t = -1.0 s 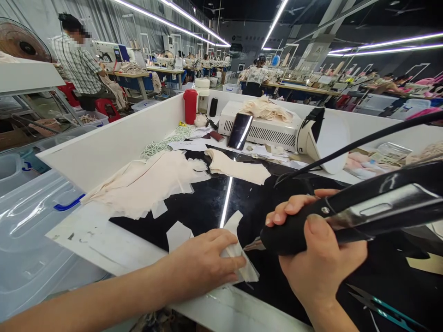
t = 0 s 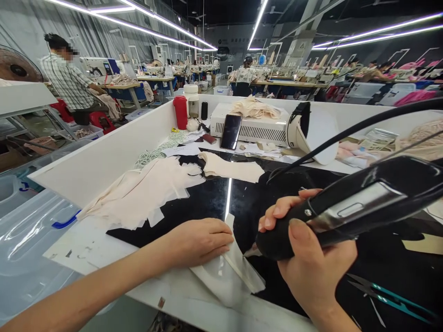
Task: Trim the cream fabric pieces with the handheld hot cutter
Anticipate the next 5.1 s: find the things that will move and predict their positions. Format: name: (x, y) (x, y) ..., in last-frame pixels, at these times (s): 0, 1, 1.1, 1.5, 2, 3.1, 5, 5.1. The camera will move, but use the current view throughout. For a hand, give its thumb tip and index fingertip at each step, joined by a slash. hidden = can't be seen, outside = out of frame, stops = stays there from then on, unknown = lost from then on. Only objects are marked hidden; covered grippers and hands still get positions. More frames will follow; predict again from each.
black handheld hot cutter: (343, 210) (322, 204) (321, 201) (317, 194) (310, 185) (356, 182) (414, 180) (414, 180)
cream fabric piece: (225, 266) (230, 272) (230, 272) (231, 272) (231, 273) (222, 270) (224, 286) (224, 286)
left hand: (230, 249)/(234, 244) (235, 279)/(241, 258) (235, 278)/(241, 259) (235, 277)/(243, 258) (236, 278)/(243, 258) (240, 253)/(239, 256) (261, 287)/(253, 279) (261, 288)/(253, 280)
right hand: (285, 212)/(300, 198) (274, 202)/(295, 191) (275, 200)/(296, 189) (269, 194)/(290, 184) (266, 188)/(287, 178) (296, 210)/(301, 197) unknown

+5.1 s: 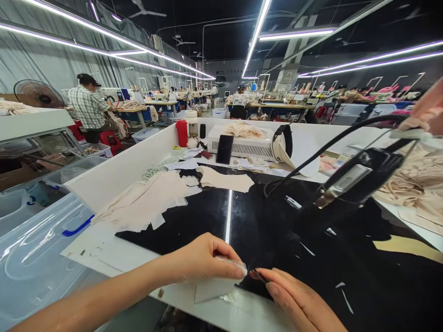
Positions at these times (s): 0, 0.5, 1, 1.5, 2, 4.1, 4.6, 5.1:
cream fabric piece: (216, 281) (214, 287) (212, 293) (210, 294) (212, 295) (212, 304) stops
left hand: (247, 280)/(243, 278) (244, 284)/(240, 284) (242, 290)/(238, 293) (240, 292)/(238, 293) (243, 297)/(240, 289) (237, 301)/(231, 302) stops

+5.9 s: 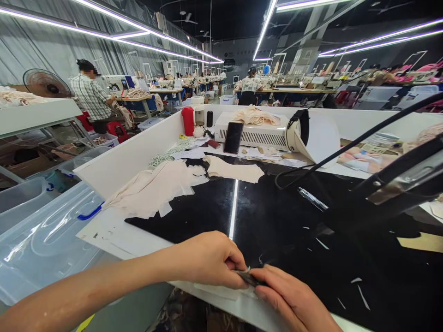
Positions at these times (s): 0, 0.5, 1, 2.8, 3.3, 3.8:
cream fabric piece: (218, 290) (220, 294) (228, 297) (216, 212) (230, 168) (229, 170)
teal thread snips: (251, 279) (250, 281) (288, 292) hidden hidden hidden
left hand: (243, 289)/(235, 288) (245, 294)/(234, 291) (231, 305)/(231, 302) (209, 192)/(203, 193) (213, 159)/(215, 162) (211, 175)/(215, 177)
right hand: (251, 285)/(235, 282) (250, 283)/(240, 290) (269, 292)/(255, 274) unknown

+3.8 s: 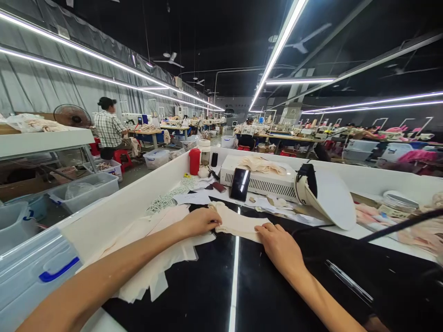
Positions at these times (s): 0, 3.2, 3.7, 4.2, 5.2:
black handheld hot cutter: (419, 295) (419, 295) (419, 295) outside (356, 273)
cream fabric piece: hidden (220, 324) outside outside outside
left hand: (216, 224)/(221, 228) (208, 322)/outside outside outside outside
right hand: (260, 235)/(257, 233) outside unknown

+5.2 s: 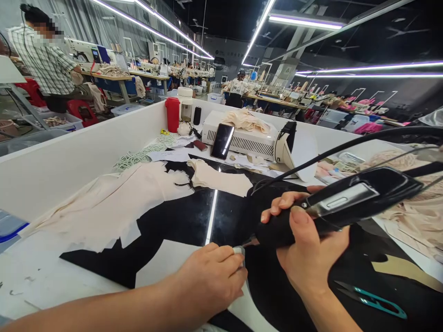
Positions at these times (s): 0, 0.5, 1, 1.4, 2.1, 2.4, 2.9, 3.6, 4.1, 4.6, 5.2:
black handheld hot cutter: (336, 207) (343, 211) (341, 207) (336, 207) (340, 207) (339, 207) (338, 209) (355, 209) (416, 268) (418, 263) (420, 264)
cream fabric piece: (201, 281) (200, 282) (198, 281) (196, 281) (198, 280) (199, 281) (199, 282) (196, 274) (187, 251) stops
left hand: (246, 289)/(242, 273) (243, 289)/(240, 272) (242, 288)/(241, 271) (239, 287)/(237, 272) (242, 287)/(239, 270) (241, 283)/(238, 270) (241, 287)/(238, 269) (234, 273)/(234, 260) (252, 306)/(252, 287) (242, 307)/(245, 282) (241, 306)/(244, 282)
right hand: (285, 201)/(311, 191) (285, 204)/(305, 194) (284, 206)/(303, 195) (286, 203)/(305, 193) (284, 204)/(304, 193) (284, 202)/(305, 194) (286, 204)/(301, 196) (287, 206)/(313, 191) (337, 248)/(367, 225) (324, 244)/(349, 225) (325, 245)/(348, 225)

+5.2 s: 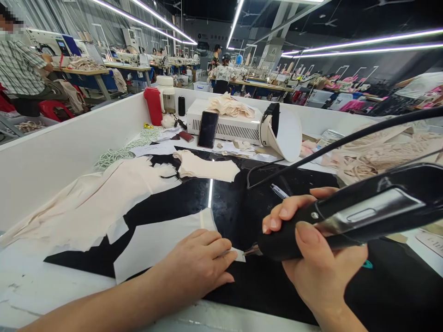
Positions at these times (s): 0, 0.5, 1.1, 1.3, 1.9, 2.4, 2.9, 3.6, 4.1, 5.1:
black handheld hot cutter: (353, 214) (350, 214) (358, 218) (357, 226) (351, 231) (344, 221) (346, 208) (349, 213) (349, 213) (352, 226)
cream fabric piece: (177, 239) (177, 239) (178, 239) (177, 240) (182, 237) (183, 238) (187, 240) (185, 239) (182, 238) (181, 237)
left hand: (233, 281)/(234, 260) (231, 279)/(233, 259) (231, 281)/(232, 258) (231, 281)/(233, 259) (230, 272)/(229, 258) (229, 272)/(230, 257) (234, 277)/(234, 258) (232, 274)/(231, 259) (230, 272)/(231, 257) (229, 269)/(229, 255)
right hand: (292, 214)/(314, 194) (291, 215)/(314, 193) (300, 215)/(324, 196) (293, 220)/(318, 199) (302, 220)/(329, 201) (304, 207)/(333, 192) (291, 201)/(318, 187) (293, 202)/(323, 190) (292, 204)/(320, 193) (297, 215)/(326, 202)

